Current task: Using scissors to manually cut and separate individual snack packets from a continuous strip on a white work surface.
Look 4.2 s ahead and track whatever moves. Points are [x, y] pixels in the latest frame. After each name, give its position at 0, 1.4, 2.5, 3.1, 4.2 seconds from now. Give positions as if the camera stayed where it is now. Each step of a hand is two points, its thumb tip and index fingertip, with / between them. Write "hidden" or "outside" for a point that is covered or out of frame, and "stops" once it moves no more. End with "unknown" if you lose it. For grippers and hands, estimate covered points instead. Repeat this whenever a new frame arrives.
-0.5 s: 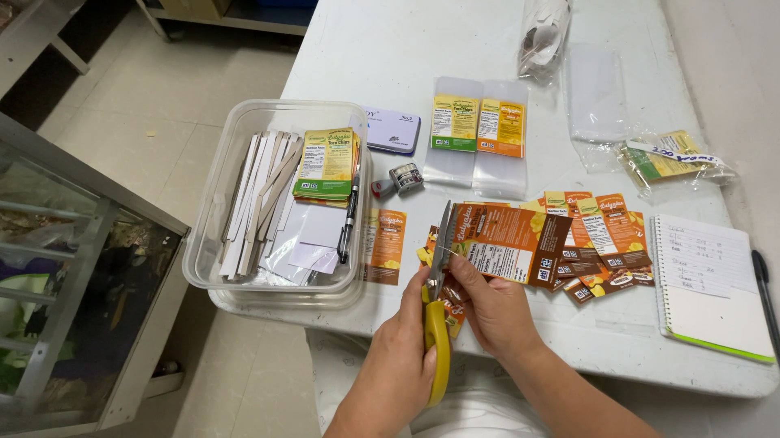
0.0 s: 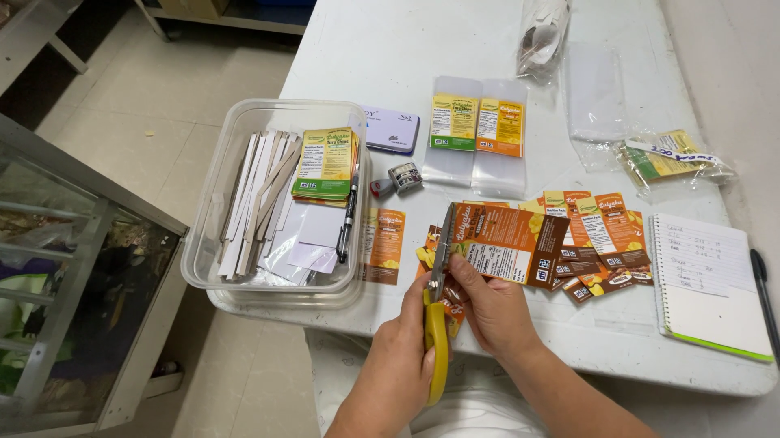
yellow-handled scissors: [435, 304] [457, 327] [465, 337] [300, 230] [263, 235]
orange snack label with yellow corner: [385, 246] [385, 246] [375, 252] [390, 238] [572, 311]
left hand: [426, 351]/[427, 271] [448, 376]/[453, 301] [454, 385]/[462, 310] [314, 278]/[284, 230] [267, 255]/[237, 222]
right hand: [457, 261]/[445, 249] [382, 253]/[398, 204] [381, 270]/[389, 216] [392, 230]/[390, 192] [511, 206]/[515, 198]

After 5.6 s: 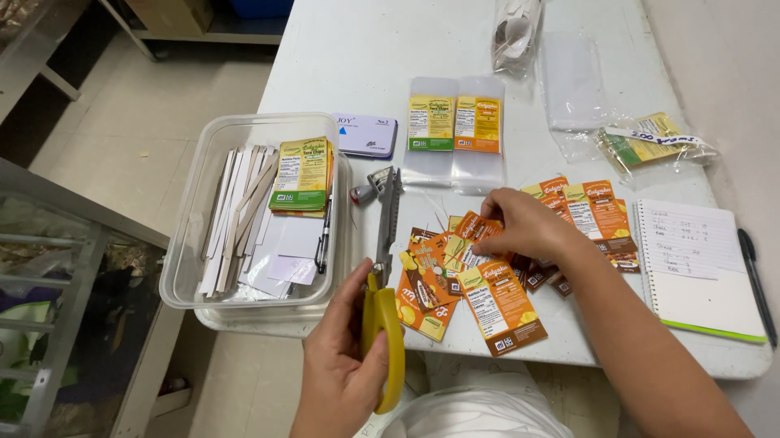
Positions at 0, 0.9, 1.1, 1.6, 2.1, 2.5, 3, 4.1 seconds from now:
yellow-handled scissors: [380, 290] [410, 174] [408, 169] [360, 192] [428, 300] [427, 303] stops
wide orange and brown snack label: [480, 238] [453, 219] [453, 216] [457, 176] [512, 220] [506, 225] [506, 226] [505, 231]
left hand: [382, 333]/[368, 265] [424, 206]/[403, 162] [427, 200]/[402, 159] [408, 208]/[363, 175] [429, 340]/[418, 265] [424, 350]/[416, 274] [426, 348]/[417, 274] [421, 352]/[419, 282]
right hand: [475, 251]/[487, 223] [494, 219]/[491, 201] [476, 229]/[471, 194] [441, 264]/[442, 222] [465, 229]/[458, 224] [459, 235]/[457, 216] [455, 235]/[455, 219] [451, 237]/[450, 217]

